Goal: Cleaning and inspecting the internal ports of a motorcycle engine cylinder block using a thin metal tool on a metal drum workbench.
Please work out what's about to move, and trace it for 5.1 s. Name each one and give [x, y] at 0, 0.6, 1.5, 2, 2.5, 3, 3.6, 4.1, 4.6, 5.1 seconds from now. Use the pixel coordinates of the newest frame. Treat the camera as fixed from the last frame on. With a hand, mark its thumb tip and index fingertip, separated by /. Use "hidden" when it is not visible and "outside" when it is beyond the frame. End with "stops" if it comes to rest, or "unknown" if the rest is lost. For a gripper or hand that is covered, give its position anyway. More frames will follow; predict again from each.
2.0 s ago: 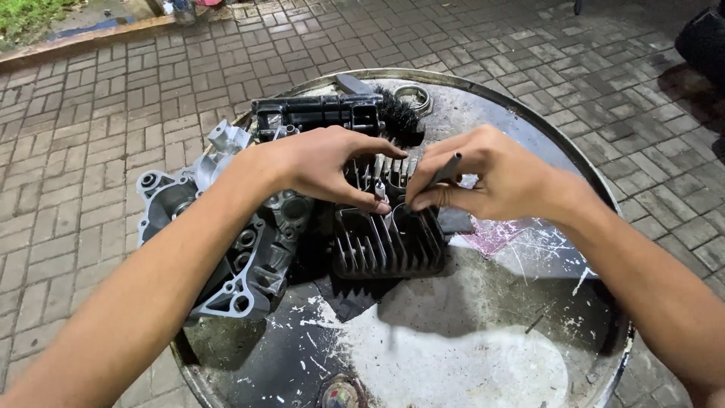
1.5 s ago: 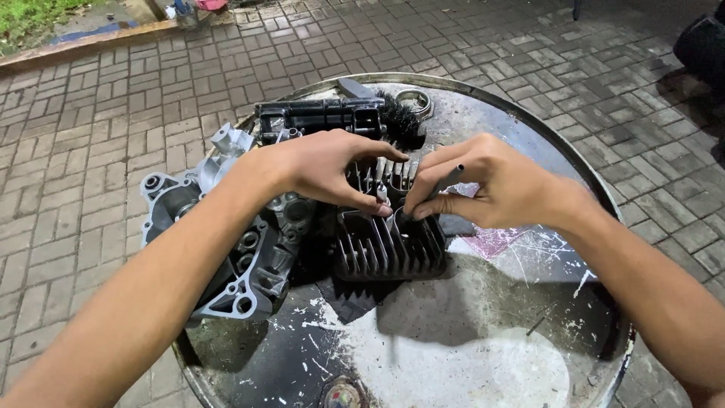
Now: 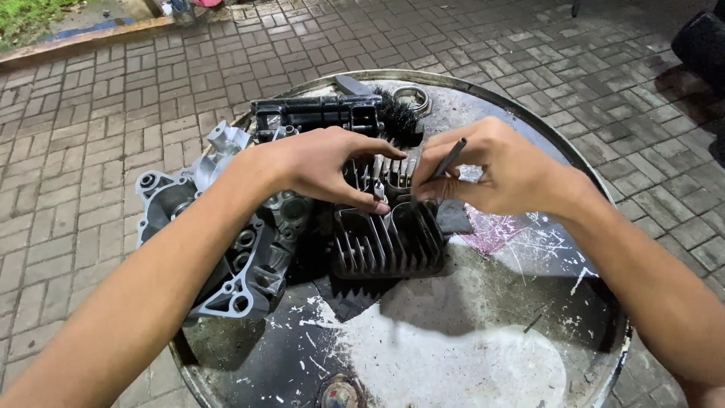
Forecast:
thin dark metal tool: [439, 169] [440, 173] [426, 190] [423, 195] [421, 207] [427, 179] [433, 178] [440, 169] [432, 181] [429, 183]
right hand: [417, 198]/[416, 200] [423, 198]/[412, 201] [412, 210]/[408, 216] [405, 212]/[397, 216] [406, 228]/[403, 230] [412, 201]/[407, 203] [413, 204]/[412, 205] [415, 194]/[415, 193] [414, 203]/[406, 206] [410, 207]/[407, 205]

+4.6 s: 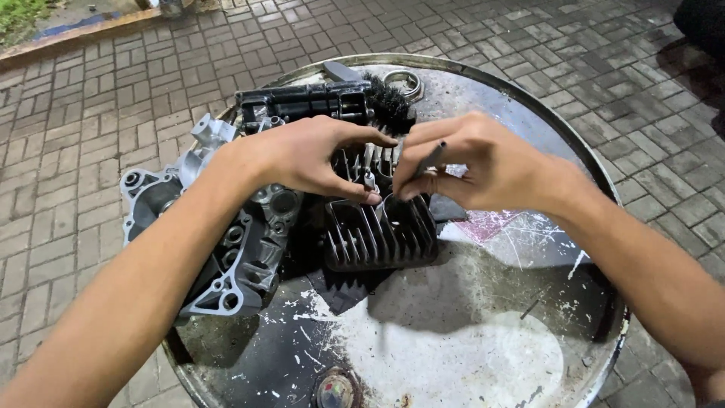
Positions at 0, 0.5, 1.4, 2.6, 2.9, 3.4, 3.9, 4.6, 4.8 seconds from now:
thin dark metal tool: [421, 169] [418, 170] [416, 163] [419, 160] [415, 166] [421, 153] [415, 161] [419, 164] [421, 175]
left hand: [375, 208]/[395, 138] [375, 208]/[396, 140] [375, 208]/[395, 140] [377, 175]/[337, 166] [373, 172]/[385, 179] [376, 154]/[359, 179] [366, 165]/[352, 166] [380, 156]/[344, 167] [388, 178]/[342, 165]
right hand: [404, 192]/[396, 195] [400, 197]/[396, 195] [401, 201]/[398, 200] [393, 186]/[409, 183] [393, 202]/[410, 200] [396, 181]/[410, 179] [394, 192]/[399, 186] [393, 199]/[399, 193] [400, 208]/[396, 209]

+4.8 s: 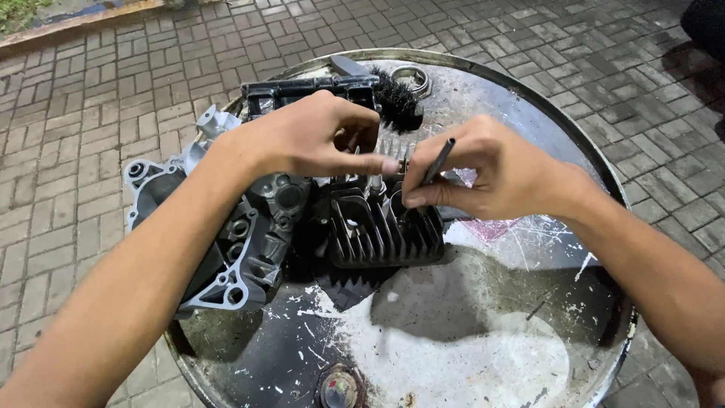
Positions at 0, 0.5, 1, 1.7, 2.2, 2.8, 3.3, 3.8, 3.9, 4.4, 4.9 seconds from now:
right hand: [409, 206]/[405, 206] [411, 201]/[400, 207] [420, 201]/[399, 210] [408, 207]/[408, 202] [396, 210]/[403, 207] [401, 211]/[404, 206] [401, 209]/[409, 204] [399, 216]/[404, 209] [401, 212]/[406, 206] [402, 219]/[405, 218] [403, 221]/[402, 221]

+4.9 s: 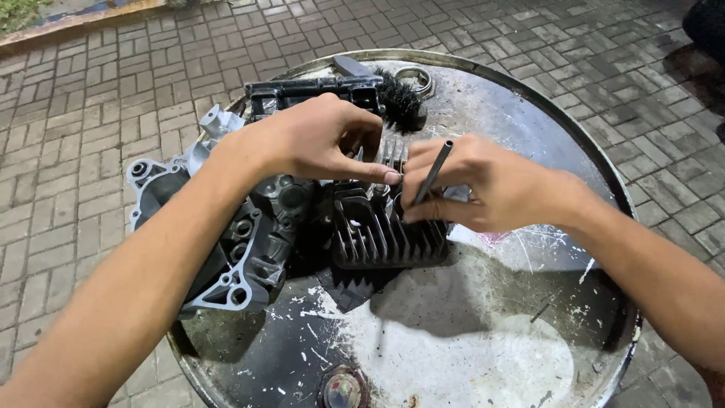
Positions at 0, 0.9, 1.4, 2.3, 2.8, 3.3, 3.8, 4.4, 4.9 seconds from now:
thin dark metal tool: [428, 181] [428, 182] [429, 175] [419, 189] [418, 185] [432, 175] [437, 167] stops
right hand: [408, 223]/[407, 223] [404, 220]/[411, 218] [405, 209]/[405, 204] [402, 224]/[408, 219] [400, 221]/[410, 216] [406, 210]/[427, 216] [409, 193]/[432, 201] [410, 195]/[439, 204] [411, 198]/[442, 206]

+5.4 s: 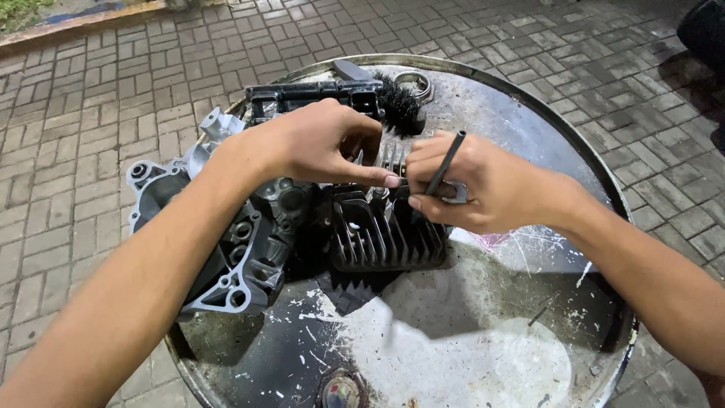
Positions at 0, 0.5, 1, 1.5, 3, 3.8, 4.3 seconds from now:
right hand: [410, 206]/[435, 212] [405, 210]/[441, 212] [403, 209]/[437, 212] [413, 210]/[443, 217] [417, 221]/[439, 225] [420, 213]/[447, 218] [415, 223]/[442, 225]

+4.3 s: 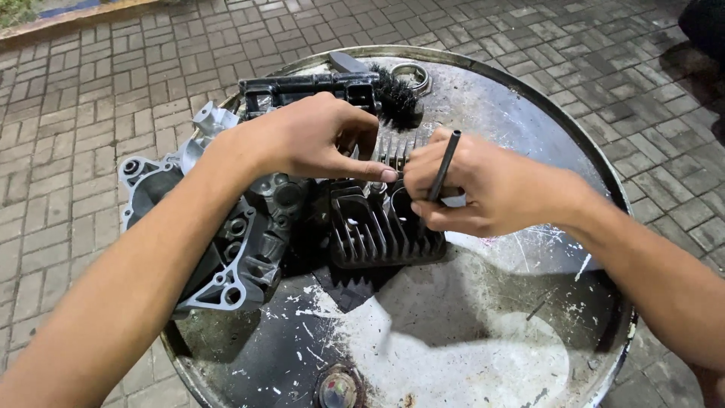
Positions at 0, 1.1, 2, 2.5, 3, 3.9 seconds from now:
thin dark metal tool: [438, 180] [436, 173] [430, 164] [434, 168] [431, 167] [426, 174]
left hand: [394, 182]/[354, 162] [393, 182]/[353, 162] [392, 182]/[355, 162] [392, 181]/[355, 162] [390, 180]/[367, 153] [394, 184]/[352, 164]
right hand: [411, 218]/[439, 219] [402, 203]/[417, 200] [402, 201]/[434, 203] [402, 207]/[435, 208] [404, 209]/[444, 212] [398, 202]/[421, 195]

